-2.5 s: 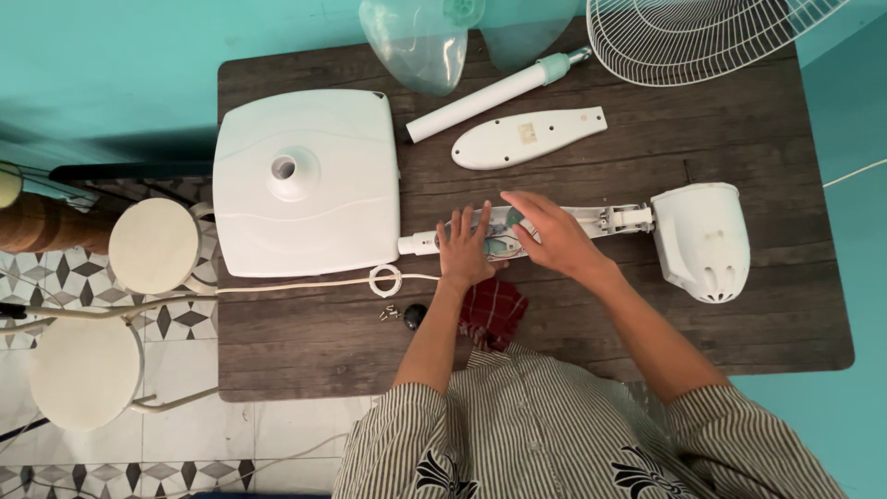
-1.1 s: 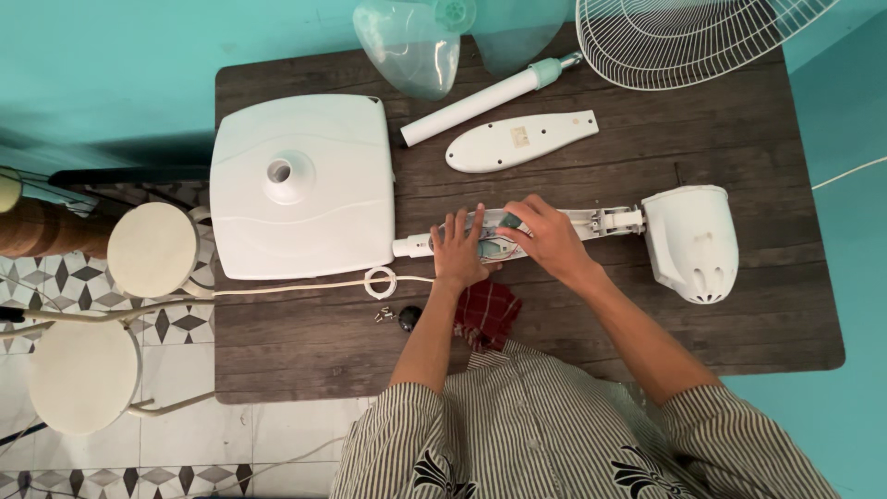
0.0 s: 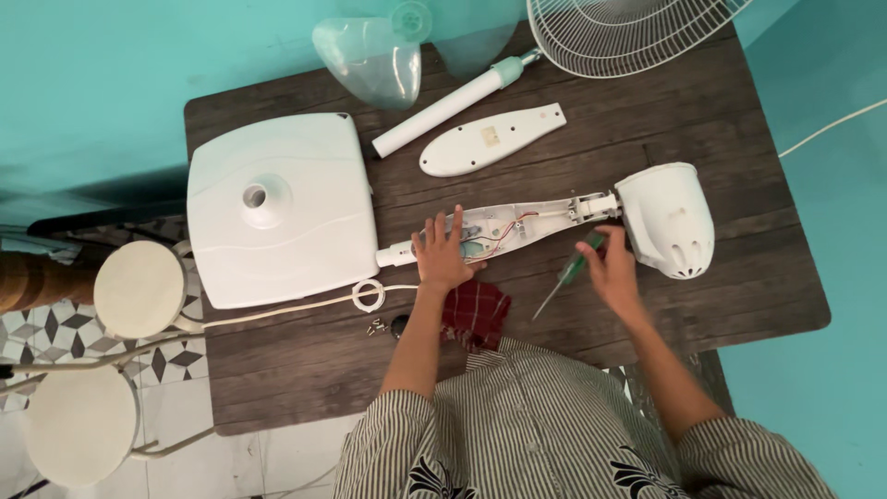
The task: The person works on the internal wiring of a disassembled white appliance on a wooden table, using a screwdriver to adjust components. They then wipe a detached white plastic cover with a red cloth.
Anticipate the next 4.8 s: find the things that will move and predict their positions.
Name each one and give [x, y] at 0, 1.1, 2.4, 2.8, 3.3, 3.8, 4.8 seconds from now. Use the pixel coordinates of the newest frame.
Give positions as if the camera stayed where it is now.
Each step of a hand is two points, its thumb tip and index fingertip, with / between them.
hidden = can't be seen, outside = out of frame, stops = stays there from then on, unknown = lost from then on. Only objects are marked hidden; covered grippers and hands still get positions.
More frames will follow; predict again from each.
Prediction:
green-handled screwdriver: [571, 269] [558, 285] stops
left hand: [484, 267]/[456, 207] [487, 269]/[459, 208] [484, 268]/[461, 210] [489, 271]/[453, 209] [474, 272]/[427, 234] [475, 272]/[436, 243] [384, 297]/[384, 288]
right hand: [580, 244]/[599, 229] [567, 259]/[582, 250] [523, 255]/[515, 205] [525, 254]/[514, 205] [530, 254]/[517, 205] stops

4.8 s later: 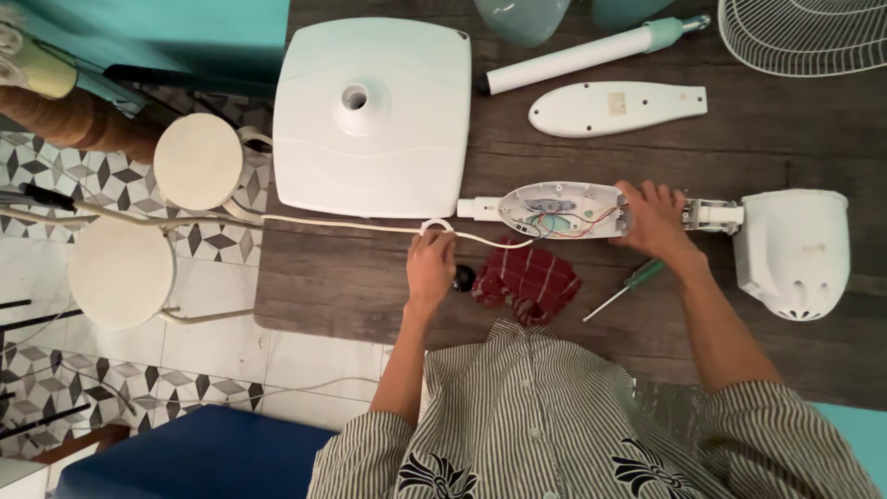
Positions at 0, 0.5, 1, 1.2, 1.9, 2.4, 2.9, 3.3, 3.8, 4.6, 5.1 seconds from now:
left hand: [451, 244]/[454, 235] [432, 293]/[439, 271] [439, 283]/[446, 272] [449, 276]/[449, 273] [520, 220]/[536, 210] [517, 222]/[531, 208] [520, 219]/[534, 206] [516, 225]/[529, 211] [515, 224]/[524, 216] [513, 217]/[524, 212] [512, 214]/[522, 208]

